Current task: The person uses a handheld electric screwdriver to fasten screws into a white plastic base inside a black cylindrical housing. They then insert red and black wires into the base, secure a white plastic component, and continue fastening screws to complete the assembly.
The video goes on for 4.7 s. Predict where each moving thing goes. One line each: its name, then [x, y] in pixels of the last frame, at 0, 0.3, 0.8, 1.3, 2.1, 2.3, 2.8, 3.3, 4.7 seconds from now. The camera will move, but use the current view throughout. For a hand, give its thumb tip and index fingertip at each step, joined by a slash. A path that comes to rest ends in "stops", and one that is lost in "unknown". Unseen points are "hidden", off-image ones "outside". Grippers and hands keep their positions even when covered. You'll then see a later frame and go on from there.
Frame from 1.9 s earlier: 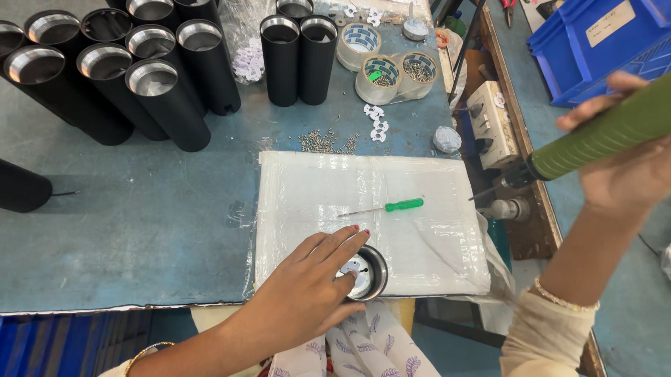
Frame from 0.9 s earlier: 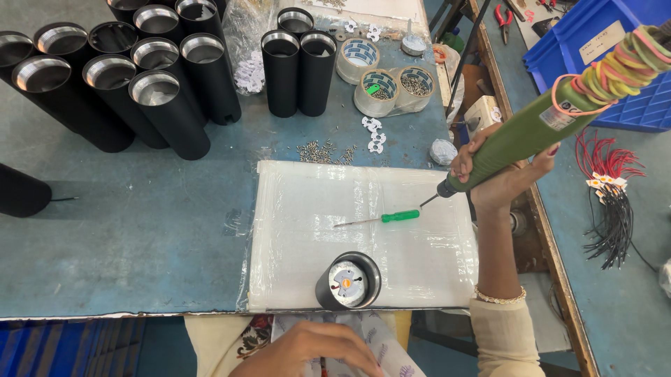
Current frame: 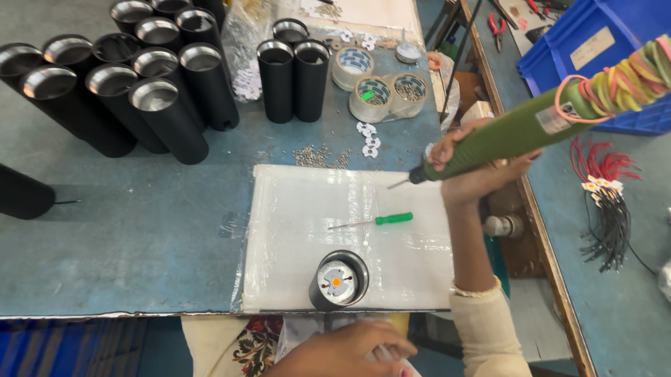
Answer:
green electric screwdriver: [514, 133] [393, 81] [383, 65] [413, 56] [438, 49] [440, 50] [472, 54] [552, 176] [500, 210]
small metal screw: hidden hidden hidden hidden [312, 152] [313, 152] [314, 161] [342, 219] hidden
left hand: [394, 373]/[403, 355] [353, 376]/[366, 374] [271, 199]/[274, 198] [321, 166]/[320, 159] [306, 151]/[313, 156] [306, 149]/[314, 155] [297, 153]/[316, 158] [330, 353]/[324, 297] [331, 327]/[322, 299]
right hand: [542, 164]/[462, 140] [419, 104]/[360, 98] [408, 93]/[347, 87] [445, 82]/[366, 81] [469, 87]/[384, 73] [475, 84]/[387, 73] [503, 90]/[404, 82] [633, 164]/[586, 189] [582, 228]/[475, 206]

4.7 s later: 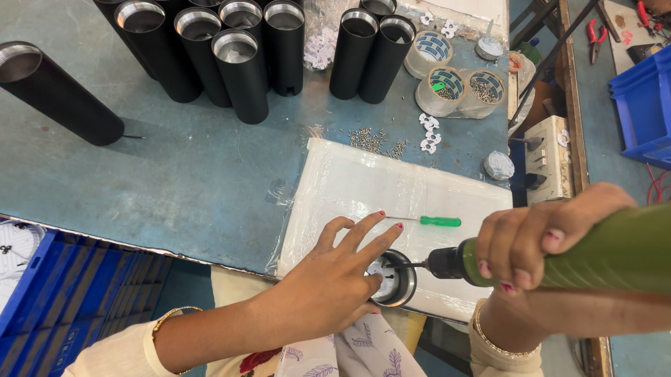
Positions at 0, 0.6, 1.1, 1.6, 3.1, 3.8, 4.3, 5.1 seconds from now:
green electric screwdriver: [598, 251] [581, 224] [571, 194] [637, 240] [646, 214] [645, 179] [635, 177] [644, 188]
left hand: [372, 320]/[366, 290] [376, 316]/[364, 290] [374, 316]/[362, 289] [375, 315]/[363, 284] [389, 179]/[386, 176] [406, 219]/[419, 199] [408, 218]/[415, 191] [369, 253]/[380, 184]
right hand: outside/[567, 240] outside/[507, 225] outside/[497, 220] outside/[617, 221] outside/[586, 218] outside/[561, 180] outside/[553, 178] outside/[576, 187]

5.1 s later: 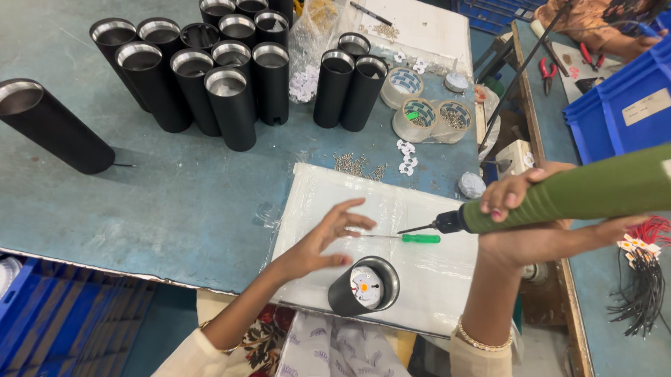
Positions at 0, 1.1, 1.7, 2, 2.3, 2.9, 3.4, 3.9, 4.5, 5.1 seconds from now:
green electric screwdriver: [587, 192] [602, 325] [583, 303] [574, 292] [557, 275] [526, 261] [503, 252] [505, 260] [497, 252] [538, 257]
black cylindrical housing with white base: [364, 287] [376, 281] [379, 283] [380, 283] [382, 284] stops
left hand: [357, 265]/[365, 201] [365, 316]/[363, 285] [365, 317]/[359, 290] [366, 316]/[360, 288] [369, 316]/[360, 288] [356, 301]/[358, 284] [356, 295]/[355, 281] [355, 296]/[353, 283] [359, 297]/[355, 280] [370, 314]/[363, 287]
right hand: [639, 240]/[533, 194] outside/[646, 304] unknown

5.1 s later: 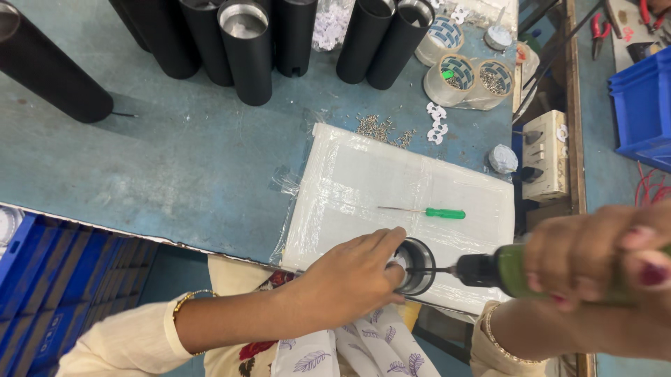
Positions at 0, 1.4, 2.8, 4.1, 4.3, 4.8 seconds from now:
green electric screwdriver: [619, 278] [630, 280] [594, 274] [615, 291] stops
left hand: [394, 305]/[388, 276] [392, 305]/[383, 273] [394, 299]/[388, 270] [390, 307]/[399, 268] [390, 306]/[396, 265] [379, 297]/[386, 272]
right hand: [653, 274]/[632, 243] [666, 283]/[650, 239] [591, 275]/[584, 249] [594, 278]/[589, 266] [595, 278]/[585, 269] [590, 282]/[586, 263]

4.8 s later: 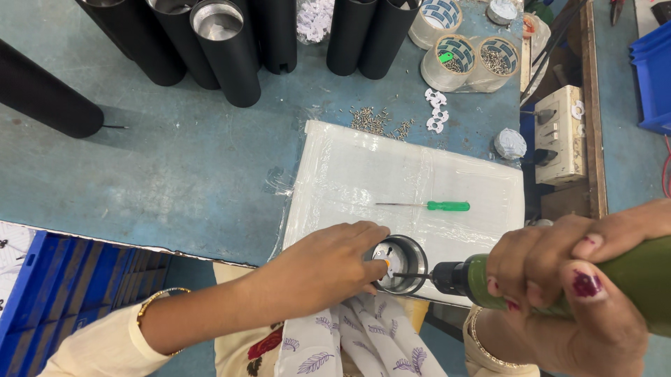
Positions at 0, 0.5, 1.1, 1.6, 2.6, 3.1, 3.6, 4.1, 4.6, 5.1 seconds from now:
green electric screwdriver: [613, 288] [612, 291] [613, 294] [607, 277] [600, 251] [606, 234] [617, 234] stops
left hand: [367, 297]/[374, 272] [372, 302]/[380, 269] [393, 310]/[384, 232] [396, 305]/[383, 238] [390, 308]/[390, 261] [367, 290]/[363, 271] [369, 293]/[364, 277] [378, 291]/[376, 268] [376, 296]/[376, 266] [371, 291]/[368, 269]
right hand: [582, 280]/[579, 259] [592, 281]/[586, 261] [653, 299]/[621, 301] [635, 259]/[627, 240] [599, 231]/[597, 224] [583, 220]/[578, 209] [570, 216]/[580, 195] [587, 217]/[570, 195] [567, 219]/[579, 194] [569, 223]/[575, 198]

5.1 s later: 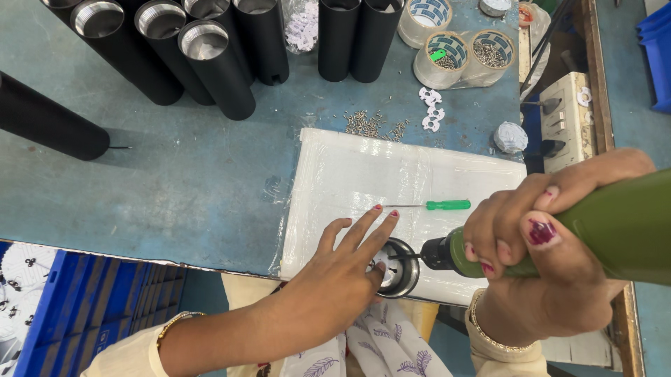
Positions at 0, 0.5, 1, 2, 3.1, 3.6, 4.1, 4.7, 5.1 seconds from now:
green electric screwdriver: [598, 230] [598, 222] [599, 225] [603, 226] [570, 211] [560, 207] [557, 205] [602, 234] [588, 298]
left hand: [368, 297]/[365, 275] [367, 291]/[371, 265] [370, 300]/[373, 273] [375, 302]/[370, 275] [366, 304]/[359, 280] [363, 301]/[359, 281] [361, 302]/[360, 282] [400, 312]/[388, 230] [401, 312]/[380, 232]
right hand: [551, 224]/[555, 198] [544, 213]/[556, 188] [547, 214]/[553, 190] [553, 218]/[560, 191] [662, 264]/[514, 198] [647, 244]/[492, 204] [635, 231]/[476, 209] [581, 232]/[562, 270] [564, 279]/[531, 309]

